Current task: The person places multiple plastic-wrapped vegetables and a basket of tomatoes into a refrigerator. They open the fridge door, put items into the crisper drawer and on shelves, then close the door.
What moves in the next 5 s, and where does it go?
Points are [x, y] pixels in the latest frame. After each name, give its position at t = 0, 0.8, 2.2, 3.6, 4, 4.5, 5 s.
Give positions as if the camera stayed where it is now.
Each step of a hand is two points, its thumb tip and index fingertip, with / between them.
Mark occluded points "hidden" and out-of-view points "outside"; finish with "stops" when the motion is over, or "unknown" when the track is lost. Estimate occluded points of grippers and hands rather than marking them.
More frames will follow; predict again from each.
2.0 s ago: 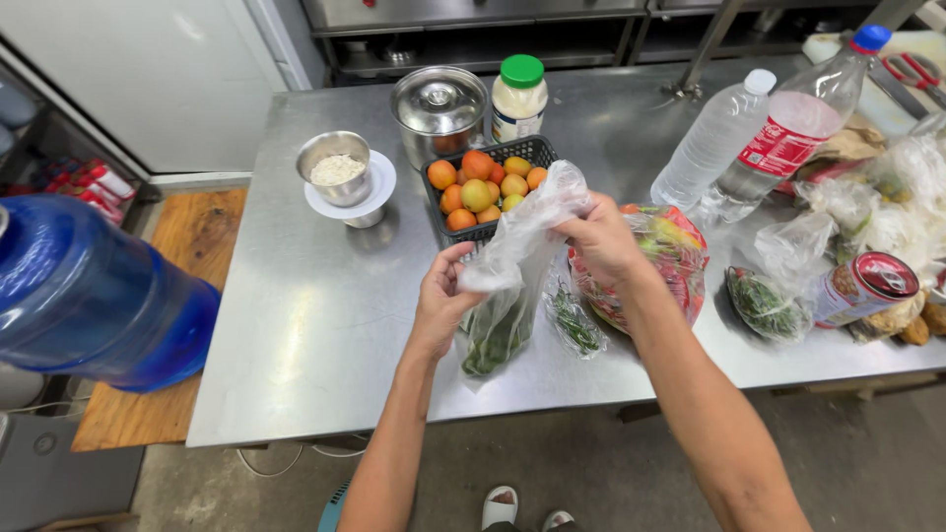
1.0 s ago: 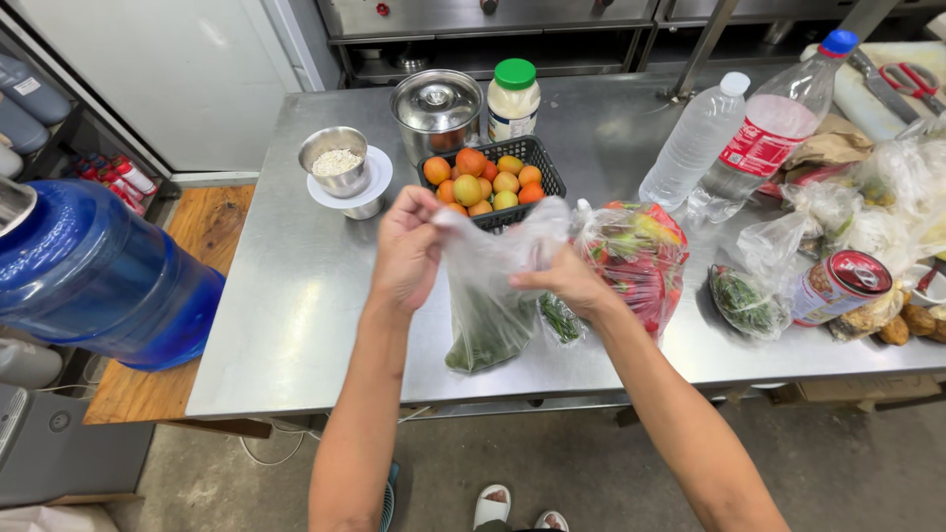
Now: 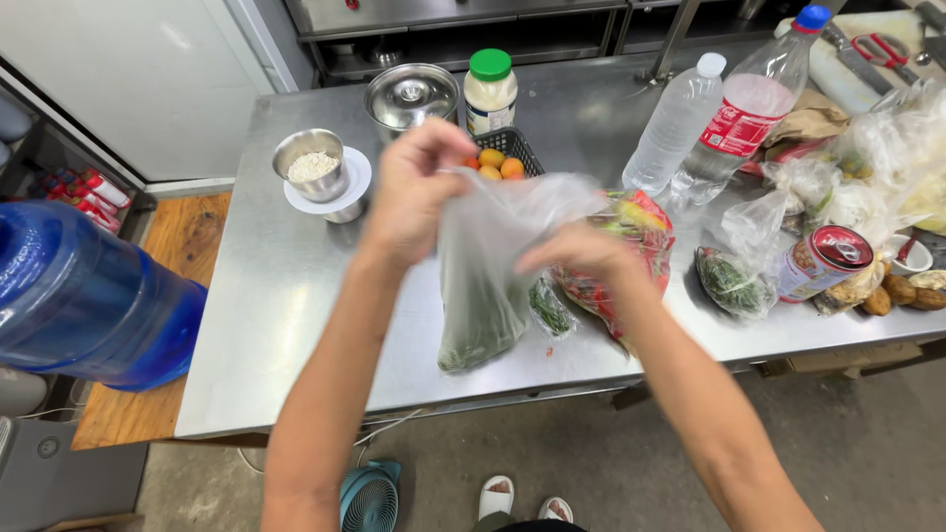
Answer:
clear bag of small green limes: [482, 303] [473, 307] [618, 266] [482, 346] [547, 330] [719, 447] outside
left hand: [475, 189]/[476, 157] [482, 304]/[462, 281] [599, 283]/[611, 285] [466, 321]/[473, 308] [486, 307]/[531, 316] [686, 374]/[729, 392] outside
right hand: [520, 267]/[504, 206] [398, 341]/[396, 301] [538, 380]/[521, 385] [484, 336]/[481, 309] [592, 293]/[579, 288] [804, 456]/[788, 423] outside

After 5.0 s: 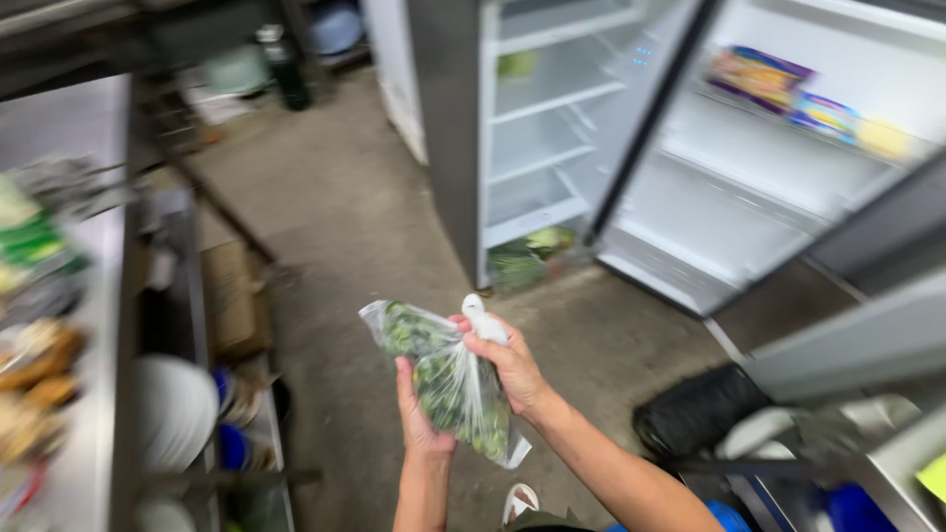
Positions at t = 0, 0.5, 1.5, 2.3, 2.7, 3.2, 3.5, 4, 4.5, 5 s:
clear bag of small green limes: [449, 380] [562, 280] [642, 204] [641, 200] [635, 200] hidden hidden hidden hidden hidden
left hand: [398, 356]/[439, 333] [541, 254]/[570, 263] [615, 200]/[620, 205] [623, 211]/[621, 196] [615, 213]/[618, 198] [584, 219]/[583, 218] [546, 247]/[539, 246] [454, 458]/[447, 456] outside outside
right hand: [469, 338]/[460, 327] [585, 255]/[580, 248] [660, 197]/[652, 189] [650, 202]/[656, 189] [655, 211]/[658, 201] [583, 220]/[577, 216] [536, 238]/[525, 236] [454, 441]/[441, 446] outside outside

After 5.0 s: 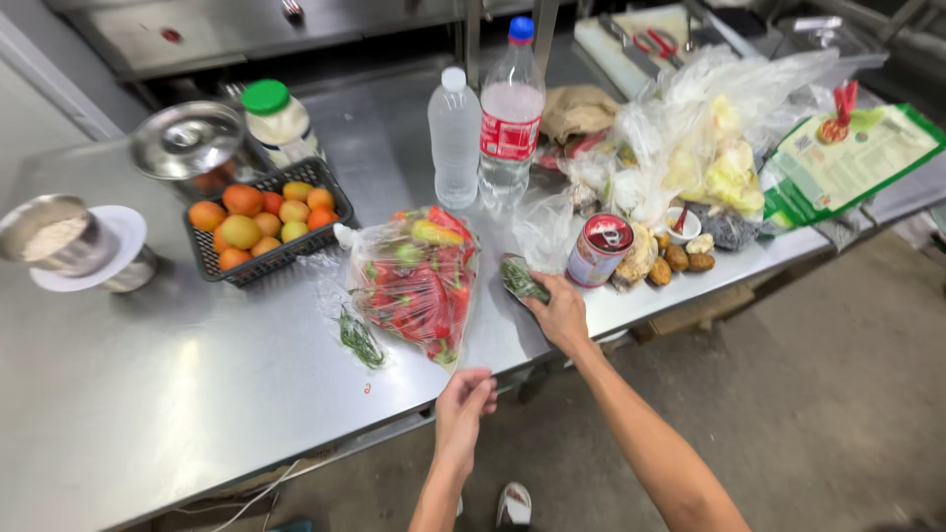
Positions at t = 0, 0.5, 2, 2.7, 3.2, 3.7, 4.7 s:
larger clear bag of green chilies: [525, 276] [524, 297] [531, 303] [531, 304] [532, 325] [516, 304] [468, 330]
left hand: [487, 383]/[489, 376] [522, 311]/[519, 295] [521, 293]/[515, 290] [522, 305]/[514, 298] [545, 293]/[552, 301] [506, 270]/[517, 272] [507, 289]/[505, 293]
right hand: [526, 300]/[536, 273] [545, 321]/[537, 303] [552, 248]/[548, 223] [549, 249]/[542, 232] [551, 230]/[550, 213] [522, 314]/[528, 282] [570, 325]/[548, 317]

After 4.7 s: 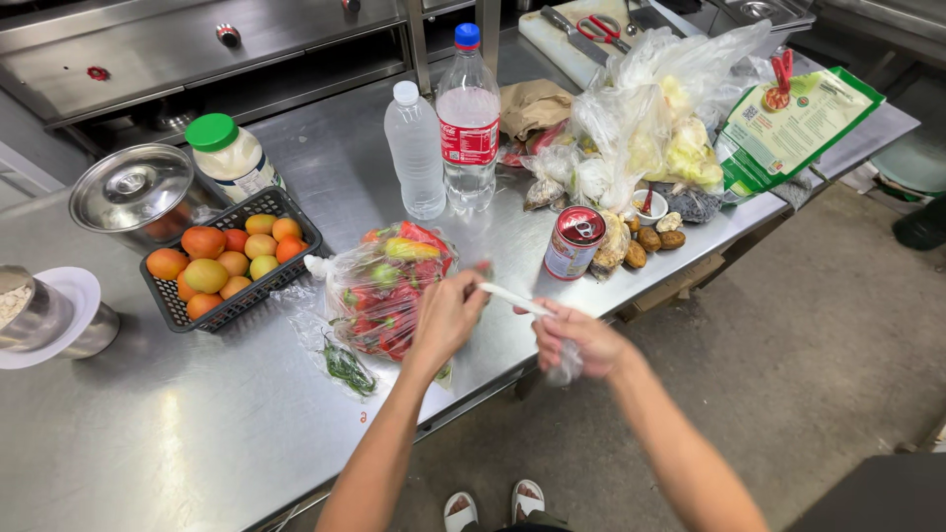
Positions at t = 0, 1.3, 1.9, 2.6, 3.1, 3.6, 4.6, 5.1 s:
larger clear bag of green chilies: [448, 343] [506, 349] [500, 318] [487, 316] [533, 315] [773, 471] outside outside
small clear bag of green chilies: [347, 366] [347, 366] [342, 368] [330, 355] [486, 325] [740, 450] outside outside
left hand: [482, 293]/[480, 296] [503, 301]/[500, 292] [328, 356]/[291, 356] [341, 350]/[332, 327] [494, 326]/[502, 307] [726, 417]/[776, 427] outside outside
right hand: [550, 321]/[527, 316] [497, 324]/[494, 281] [501, 302]/[493, 288] [505, 280]/[501, 268] [558, 290]/[551, 281] [829, 492]/[830, 474] outside outside

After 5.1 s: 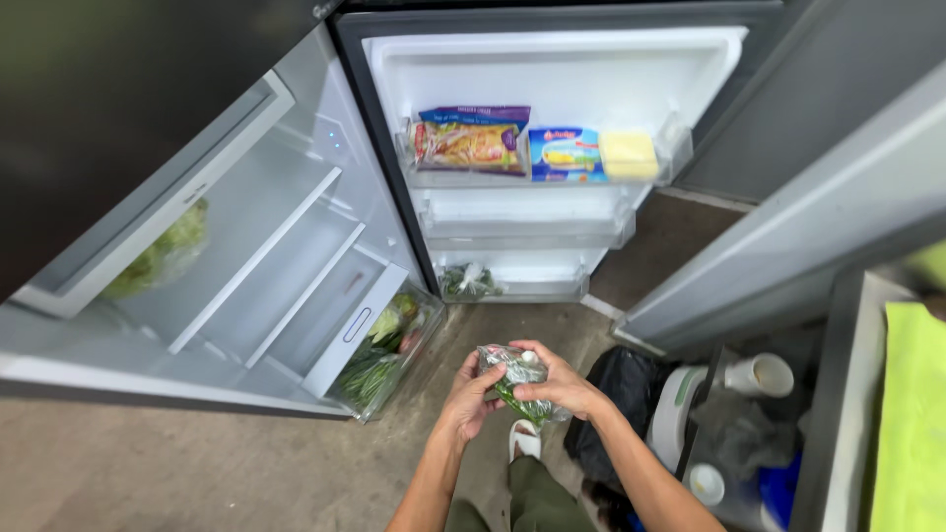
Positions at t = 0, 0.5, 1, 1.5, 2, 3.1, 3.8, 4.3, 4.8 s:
larger clear bag of green chilies: [531, 387] [548, 306] [499, 273] [518, 283] stops
small clear bag of green chilies: [504, 371] [537, 290] hidden hidden hidden hidden hidden hidden hidden
left hand: [502, 365]/[497, 351] [499, 315]/[499, 314] [485, 307]/[485, 306] [489, 325]/[484, 326] [471, 428]/[462, 424] outside unknown
right hand: [513, 395]/[510, 345] [532, 279]/[552, 273] [497, 260]/[508, 243] [500, 273]/[505, 247] [461, 414]/[451, 407] outside unknown

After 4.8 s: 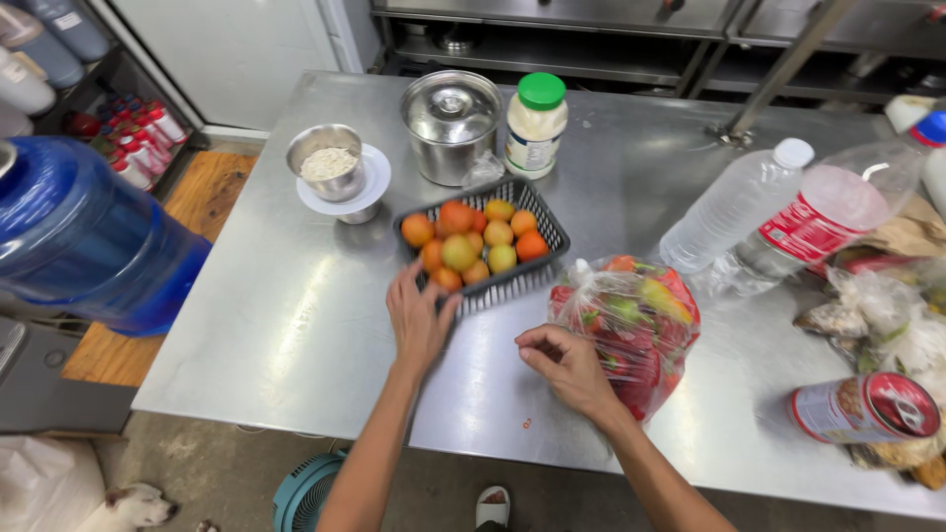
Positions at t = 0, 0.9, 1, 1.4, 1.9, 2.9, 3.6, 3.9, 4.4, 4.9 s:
dark plastic basket of tomatoes: [480, 241] [414, 341] [419, 349] [426, 354] [558, 464] outside outside outside outside outside
left hand: [458, 301]/[441, 294] [335, 375]/[334, 359] [342, 379]/[337, 359] [340, 382]/[338, 343] [480, 456]/[486, 403] outside outside outside outside outside
right hand: [525, 356]/[520, 345] [483, 318]/[486, 304] [482, 317]/[482, 305] [499, 349]/[497, 329] outside/[704, 518] outside outside outside outside outside

